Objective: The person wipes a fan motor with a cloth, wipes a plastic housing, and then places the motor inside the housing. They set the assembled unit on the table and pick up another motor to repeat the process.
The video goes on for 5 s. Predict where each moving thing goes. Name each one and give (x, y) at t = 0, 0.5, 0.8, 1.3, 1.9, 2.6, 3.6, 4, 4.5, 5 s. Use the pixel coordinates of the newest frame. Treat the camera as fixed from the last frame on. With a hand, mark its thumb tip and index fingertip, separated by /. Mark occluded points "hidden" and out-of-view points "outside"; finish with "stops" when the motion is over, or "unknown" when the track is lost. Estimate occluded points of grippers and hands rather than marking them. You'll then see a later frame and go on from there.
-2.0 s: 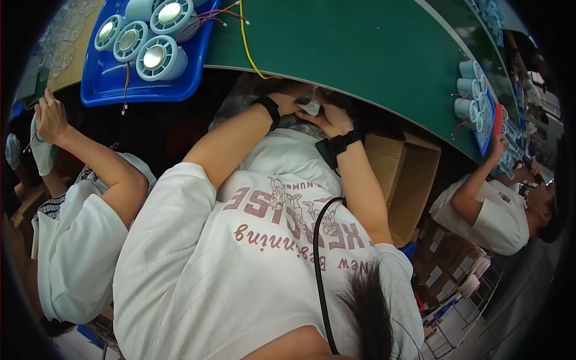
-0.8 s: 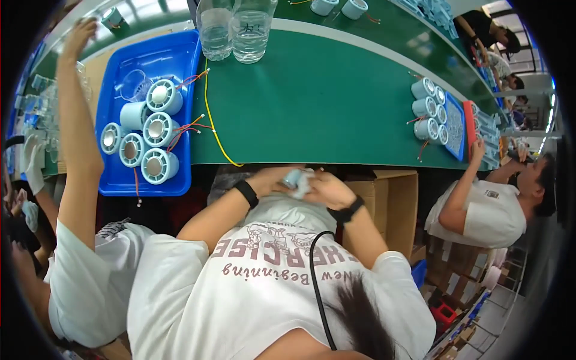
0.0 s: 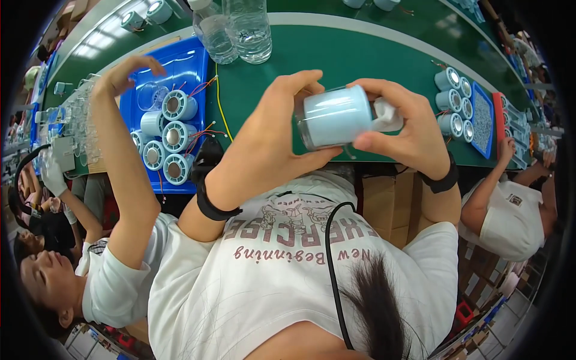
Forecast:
white wiping cloth: (387, 114) (404, 87) (375, 90) (335, 96) hidden hidden (449, 89) (456, 77) (463, 63) (469, 51)
clear plastic housing: (322, 120) (328, 108) (288, 105) (291, 127) (257, 105) stops
light blue fan motor: (337, 117) (368, 88) (369, 56) (309, 63) (290, 73) stops
light blue fan motor: hidden hidden hidden (415, 5) (415, 5) (438, 23) (424, 78) (430, 63) stops
light blue fan motor: hidden hidden hidden (393, 4) (393, 4) (393, 4) (393, 4) (393, 4) (444, 34) (440, 30)
left hand: (335, 148)/(323, 86) (335, 136)/(320, 77) (306, 125)/(281, 77) (294, 134)/(277, 99) (268, 125)/(240, 84) (350, 147)/(362, 122) (392, 78)/(397, 92) (374, 98)/(369, 83) (369, 109)/(376, 99) (386, 118)/(385, 80)
right hand: (354, 149)/(355, 87) (388, 98)/(374, 72) (382, 81)/(382, 48) (326, 62)/(325, 65) (302, 56)/(311, 32) (440, 35)/(433, 14) (426, 114)/(413, 57) (427, 76)/(430, 54) (442, 45)/(438, 25) (448, 68)/(435, 28)

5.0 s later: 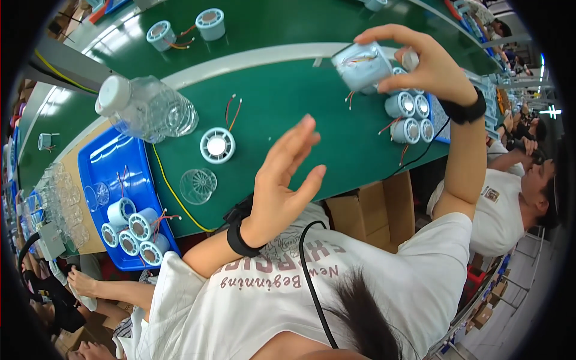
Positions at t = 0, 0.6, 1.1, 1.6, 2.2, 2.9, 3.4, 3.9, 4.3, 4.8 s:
white wiping cloth: (409, 59) (394, 156) (384, 157) hidden hidden (362, 91) (379, 156) (383, 158) (381, 171) (369, 106)
light blue fan motor: (362, 66) (322, 190) (330, 184) (361, 124) (368, 103) stops
light blue fan motor: (211, 23) (211, 23) (211, 23) (211, 23) (211, 23) (300, 112) (305, 185) (317, 186) (327, 184) (382, 135)
left hand: (321, 170)/(312, 128) (308, 188)/(324, 162) (313, 179)/(324, 164) (310, 176)/(303, 142) (300, 187)/(300, 150) (290, 178)/(260, 124) (321, 201)/(299, 140) (323, 205)/(307, 141) (303, 181)/(310, 160) (301, 184)/(299, 148)
right hand: (385, 87)/(363, 43) (364, 187)/(334, 140) (363, 199)/(350, 141) (366, 138)/(385, 121) (298, 32)/outside (335, 119)/(313, 67) (349, 189)/(337, 112) (362, 201)/(343, 136) (352, 198)/(351, 142) (382, 129)/(400, 106)

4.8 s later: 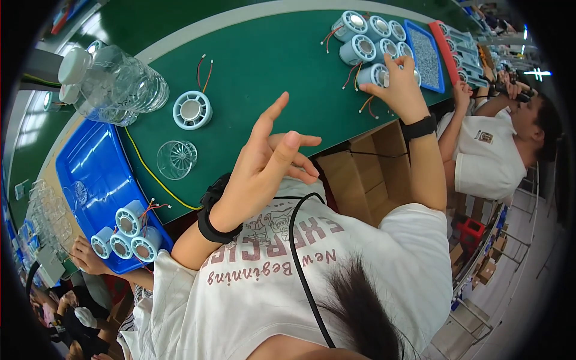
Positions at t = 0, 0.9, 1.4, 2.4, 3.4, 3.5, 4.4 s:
white wiping cloth: (355, 49) outside (357, 79) hidden (256, 177) (301, 78) (286, 106)
light blue fan motor: (193, 110) (193, 110) (193, 110) (193, 110) (258, 128) (247, 129) (260, 142)
light blue fan motor: (373, 77) (359, 81) stops
light blue fan motor: hidden outside (287, 113) (325, 25) (321, 20) stops
left hand: (293, 133)/(284, 100) (259, 137)/(257, 108) (290, 150)/(259, 103) (229, 130)/(229, 97) (263, 187)/(198, 115) (244, 175)/(193, 138) (256, 190)/(263, 210)
right hand: (369, 80)/(385, 55) (297, 0)/outside (335, 128)/(300, 50) (331, 33)/(326, 5) (303, 140)/(298, 128) (309, 91)/(303, 75) (311, 77)/(291, 58)

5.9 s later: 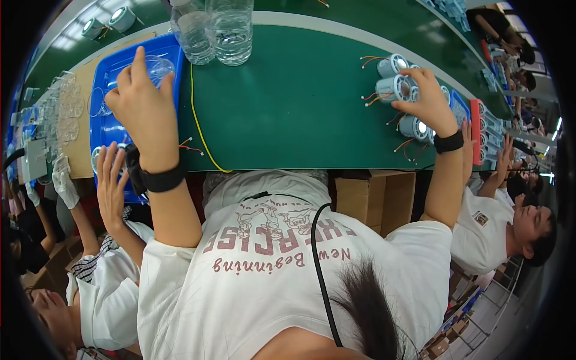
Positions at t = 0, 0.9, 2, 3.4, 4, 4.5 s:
white wiping cloth: hidden (410, 137) hidden (421, 158) (418, 163) (402, 103)
light blue fan motor: (392, 88) (360, 129) (396, 90) stops
light blue fan motor: hidden hidden outside (376, 133) (387, 137) (400, 119)
left hand: (163, 76)/(142, 48) (338, 128)/(344, 118) (321, 140)/(338, 119) (361, 152)/(348, 123) (334, 151)/(363, 151) (327, 156)/(351, 157)
right hand: (401, 102)/(402, 70) (384, 136)/(388, 104) (395, 63)/(404, 50) (440, 133)/(401, 115) (386, 162)/(401, 120) (395, 123)/(409, 95)

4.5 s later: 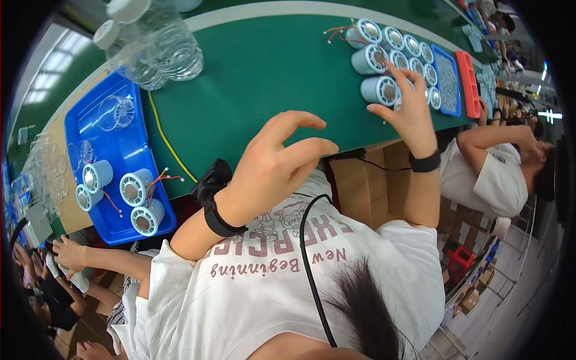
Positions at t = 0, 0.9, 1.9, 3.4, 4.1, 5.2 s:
white wiping cloth: (375, 75) outside (387, 97) hidden hidden (379, 107)
light blue fan motor: hidden outside (327, 105) (335, 25) stops
light blue fan motor: hidden hidden hidden hidden outside (312, 104)
left hand: (305, 150)/(330, 147) (259, 129)/(260, 94) (324, 148)/(293, 73) (257, 118)/(268, 94) (241, 130)/(254, 112) (299, 128)/(290, 94)
right hand: (376, 95)/(384, 62) (256, 6)/outside (358, 140)/(335, 68) (342, 39)/(335, 7) outside (344, 125)/(332, 64)

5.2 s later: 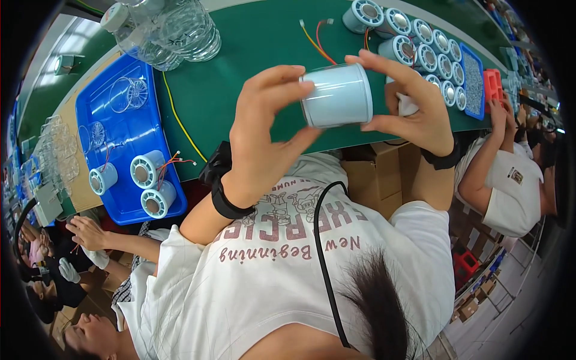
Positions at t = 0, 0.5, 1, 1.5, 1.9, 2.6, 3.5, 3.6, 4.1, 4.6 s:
white wiping cloth: (407, 104) (407, 116) hidden hidden hidden (378, 87) (404, 127) (400, 123) (410, 127) hidden
light blue fan motor: (337, 95) (349, 112) (377, 55) (376, 50) (376, 45) stops
light blue fan motor: hidden hidden outside outside outside (321, 85) (359, 110) (355, 113) (371, 114) (390, 75)
left hand: (321, 118)/(313, 82) (317, 105)/(331, 108) (294, 91)/(308, 77) (290, 103)/(307, 89) (258, 118)/(288, 105) (317, 120)/(293, 61) (345, 145)/(330, 82) (337, 139)/(331, 88) (335, 126)/(321, 88) (316, 117)/(311, 80)
right hand: (368, 119)/(361, 54) (372, 139)/(359, 67) (373, 77)/(380, 41) (303, 17)/outside outside (330, 126)/(321, 36) (368, 156)/(373, 70) (366, 155)/(367, 71) (374, 142)/(380, 87) (374, 84)/(411, 64)

